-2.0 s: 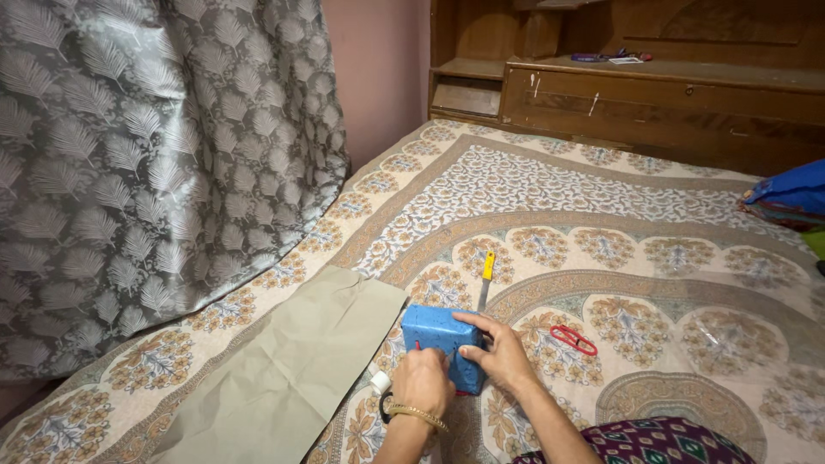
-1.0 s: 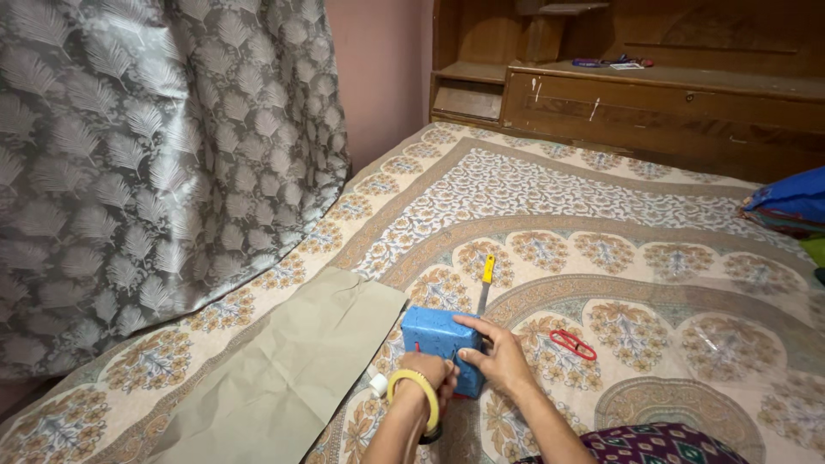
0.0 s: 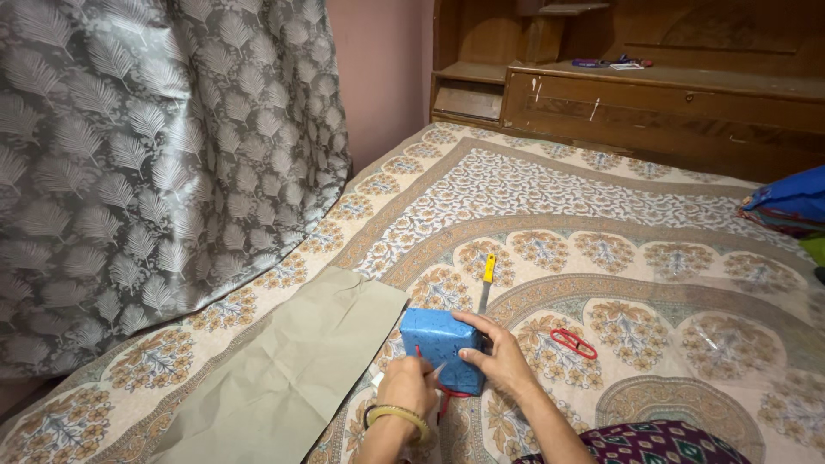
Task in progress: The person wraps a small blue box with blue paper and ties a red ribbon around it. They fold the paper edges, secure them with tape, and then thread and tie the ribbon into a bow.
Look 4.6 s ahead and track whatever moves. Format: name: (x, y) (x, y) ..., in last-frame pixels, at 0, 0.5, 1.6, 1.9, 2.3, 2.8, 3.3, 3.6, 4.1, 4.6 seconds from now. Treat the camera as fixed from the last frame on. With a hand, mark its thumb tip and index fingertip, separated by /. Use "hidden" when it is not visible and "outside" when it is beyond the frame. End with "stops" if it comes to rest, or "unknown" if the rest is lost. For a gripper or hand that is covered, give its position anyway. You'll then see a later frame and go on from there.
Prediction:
black-handled scissors: (432, 376) (343, 448) (374, 441) stops
red cord: (446, 396) (446, 396) (446, 396) (446, 396) (437, 392) (422, 366) (422, 339) (436, 376) (457, 373) (475, 369)
red cord: (574, 343) (574, 343) (499, 318) (499, 427) (508, 429) stops
left hand: (433, 378)/(431, 375) (402, 425)/(401, 416) (397, 393)/(390, 390) (408, 409)/(403, 407) (430, 405)/(429, 404) (411, 364)/(412, 363) (428, 354)/(434, 347) (437, 346)/(443, 333) (449, 337)/(451, 329) (448, 336)/(450, 334)
right hand: (460, 357)/(452, 315) (472, 348)/(482, 297) (497, 307)/(488, 305) (492, 389)/(479, 385) (477, 345)/(474, 299) (462, 353)/(463, 309) (465, 333)/(464, 305) (465, 332)/(465, 303) stops

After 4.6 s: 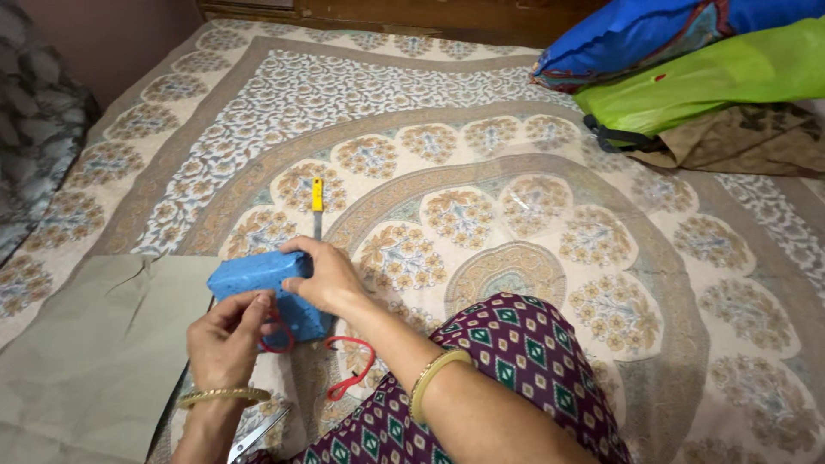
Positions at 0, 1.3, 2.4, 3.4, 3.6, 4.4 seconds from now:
blue wrapped box: (268, 294) (279, 291) (280, 288) (213, 295) (209, 296) (206, 297)
red cord: (281, 338) (295, 340) hidden (252, 337) (253, 328) (181, 322)
left hand: (263, 299)/(268, 295) (286, 303)/(281, 300) (291, 291)/(276, 279) (235, 312)/(207, 317) (239, 307)/(209, 315) (238, 312)/(216, 324)
right hand: (284, 286)/(284, 250) (298, 289)/(289, 252) (302, 287)/(293, 256) (241, 299)/(221, 267) stops

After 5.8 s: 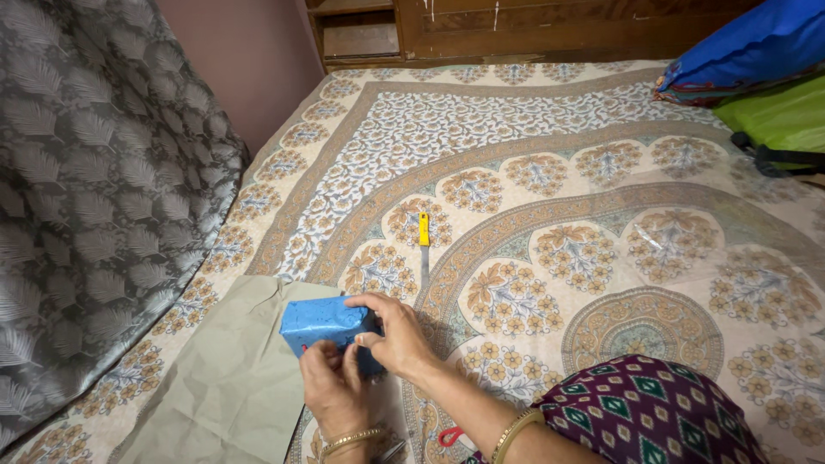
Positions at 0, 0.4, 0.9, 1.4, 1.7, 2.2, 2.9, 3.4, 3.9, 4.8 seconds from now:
black-handled scissors: (391, 452) (391, 452) (391, 452) (391, 452) (391, 452) (391, 452) (391, 452) (348, 449) (316, 377) (306, 381)
red cord: (307, 349) (304, 351) (302, 352) (299, 350) (299, 350) (298, 349) (330, 385) stops
left hand: (352, 348)/(330, 346) (352, 348)/(334, 347) (348, 347)/(334, 347) (349, 348)/(335, 348) (349, 347)/(334, 346) (345, 349)/(330, 349) (363, 424)/(359, 422) (359, 430)/(348, 430) (331, 369)/(336, 357) (333, 365)/(337, 350)

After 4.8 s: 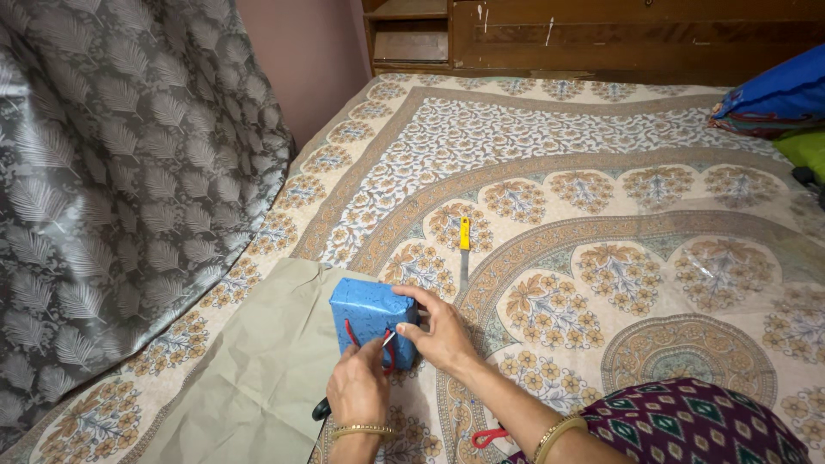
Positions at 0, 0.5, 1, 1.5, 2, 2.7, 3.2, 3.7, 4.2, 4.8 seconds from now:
black-handled scissors: (369, 358) (370, 359) (372, 361) (339, 444) (374, 424) stops
red cord: (389, 366) (389, 366) (389, 366) (389, 366) (379, 340) (369, 350) (374, 348) stops
left hand: (375, 352)/(379, 338) (374, 354)/(380, 339) (374, 357)/(379, 340) (403, 404)/(406, 398) (385, 350)/(375, 340) (381, 345)/(371, 344) (380, 350)/(373, 350) (381, 347)/(374, 347) (376, 345)/(368, 346) (379, 352)/(377, 352)
right hand: (396, 330)/(390, 291) (398, 331)/(393, 290) (397, 335)/(393, 293) (399, 331)/(398, 287) (394, 342)/(392, 296) (392, 342)/(388, 299) (393, 346)/(390, 302) stops

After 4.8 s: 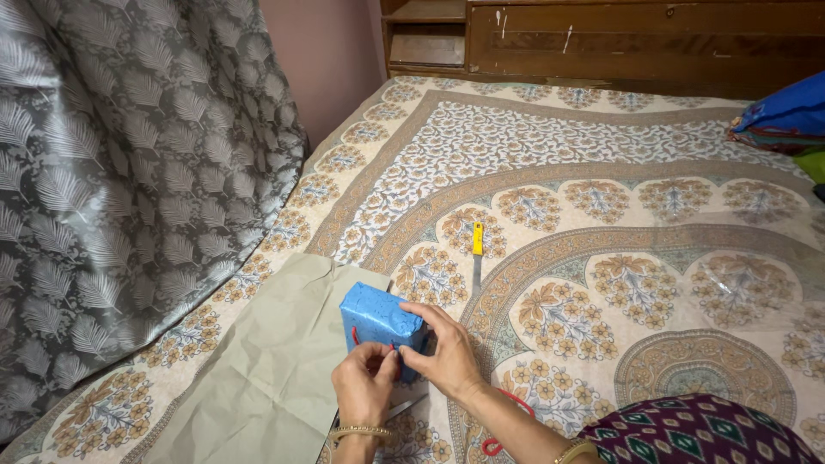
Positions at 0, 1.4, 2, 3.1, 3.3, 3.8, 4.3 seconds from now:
blue wrapped box: (383, 327) (388, 334) (380, 340) (417, 328) (419, 331) (414, 336) (413, 340)
black-handled scissors: (396, 410) (396, 410) (396, 410) (396, 410) (396, 410) (396, 410) (395, 433)
red cord: (391, 352) (376, 321) (376, 391) hidden hidden hidden hidden
left hand: (392, 354)/(389, 354) (359, 306)/(360, 289) (376, 328)/(342, 347) (402, 331)/(420, 281) (401, 329)/(415, 283) (365, 436)/(363, 424) (382, 421)/(379, 415)
right hand: (403, 351)/(403, 305) (402, 361)/(402, 307) (395, 377)/(410, 321) (430, 339)/(434, 278) (427, 341)/(431, 289) (435, 345)/(434, 292) (429, 336)/(425, 296)

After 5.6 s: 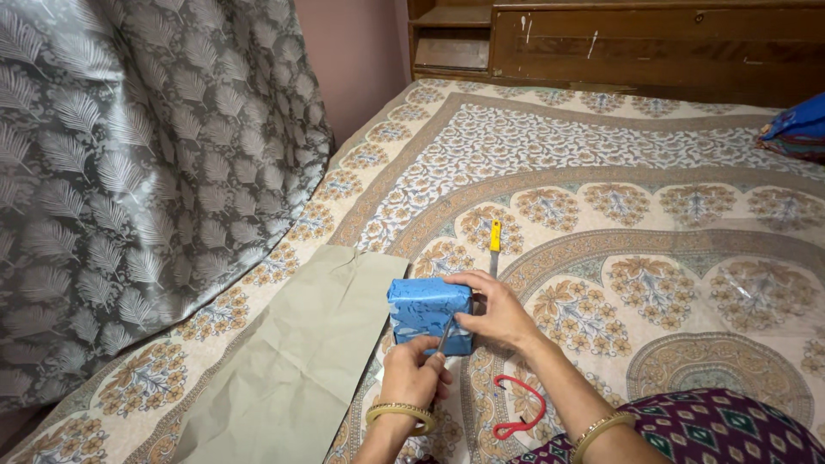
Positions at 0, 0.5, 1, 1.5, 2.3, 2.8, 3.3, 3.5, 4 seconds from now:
left hand: (441, 355)/(442, 345) (441, 355)/(442, 342) (444, 352)/(453, 346) (445, 354)/(448, 344) (444, 356)/(456, 355) (443, 355)/(453, 354) stops

